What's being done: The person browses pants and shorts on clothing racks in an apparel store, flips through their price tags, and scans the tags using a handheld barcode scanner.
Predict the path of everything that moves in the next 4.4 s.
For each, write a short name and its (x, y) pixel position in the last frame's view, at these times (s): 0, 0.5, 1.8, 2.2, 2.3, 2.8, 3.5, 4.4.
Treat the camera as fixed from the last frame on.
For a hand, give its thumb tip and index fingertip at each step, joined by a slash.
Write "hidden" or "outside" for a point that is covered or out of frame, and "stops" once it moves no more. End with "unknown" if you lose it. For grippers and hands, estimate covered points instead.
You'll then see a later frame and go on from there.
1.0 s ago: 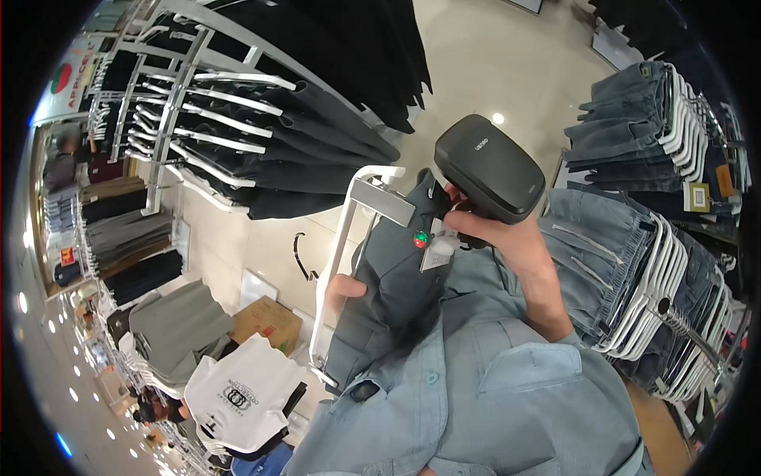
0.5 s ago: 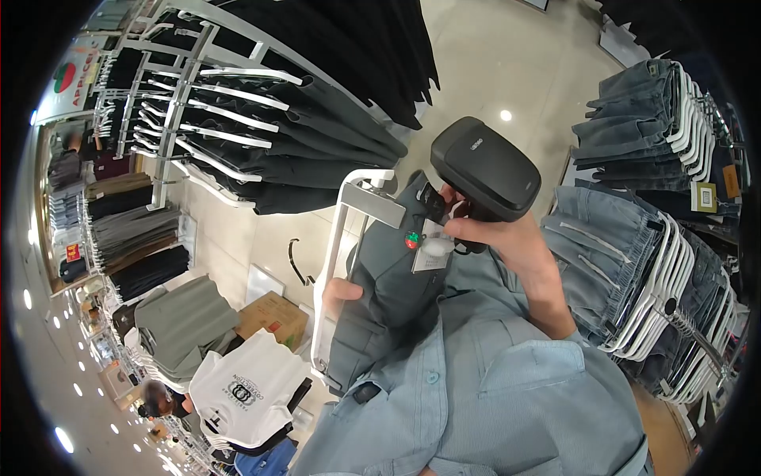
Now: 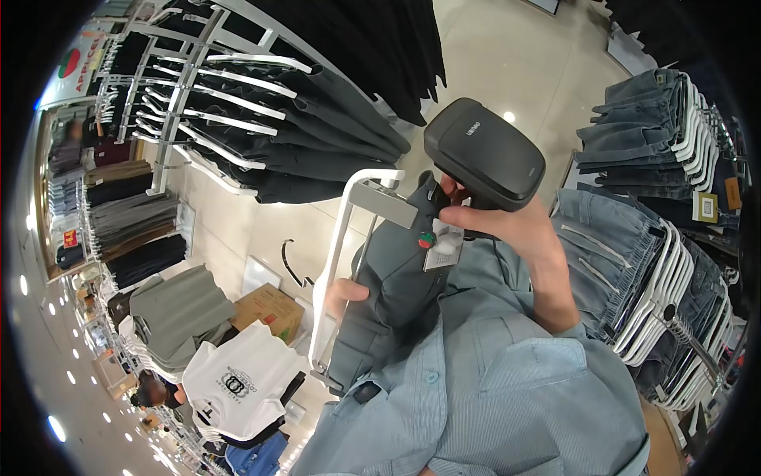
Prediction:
black handheld barcode scanner: (485, 157) (491, 156) (482, 231) (485, 234) (485, 233) (484, 232) (482, 233) (503, 223)
gray pants on white clip hanger: (384, 286) (377, 286) hidden (363, 284) (362, 284) (362, 281) (363, 283) (370, 281)
right hand: (444, 217)/(444, 182) (454, 189)/(462, 183) (495, 257)/(488, 230) (498, 260)/(493, 235) (498, 258)/(494, 235) (497, 259)/(491, 234) (495, 260)/(487, 234) (506, 265)/(487, 218)

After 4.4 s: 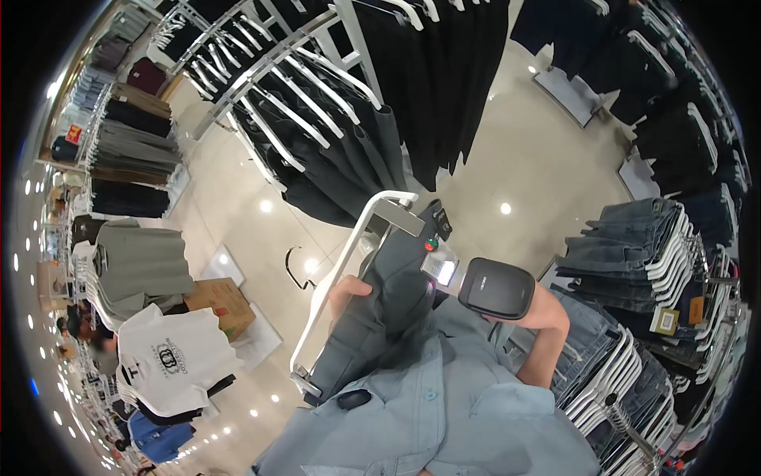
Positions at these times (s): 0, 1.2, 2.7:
black handheld barcode scanner: (496, 289) (520, 278) (495, 226)
gray pants on white clip hanger: (375, 303) (387, 300) (394, 350)
left hand: (382, 284)/(388, 268) (399, 310)/(408, 281) (420, 346)/(427, 309)
right hand: (489, 322)/(484, 283) (505, 305)/(511, 292) (483, 258)/(475, 235)

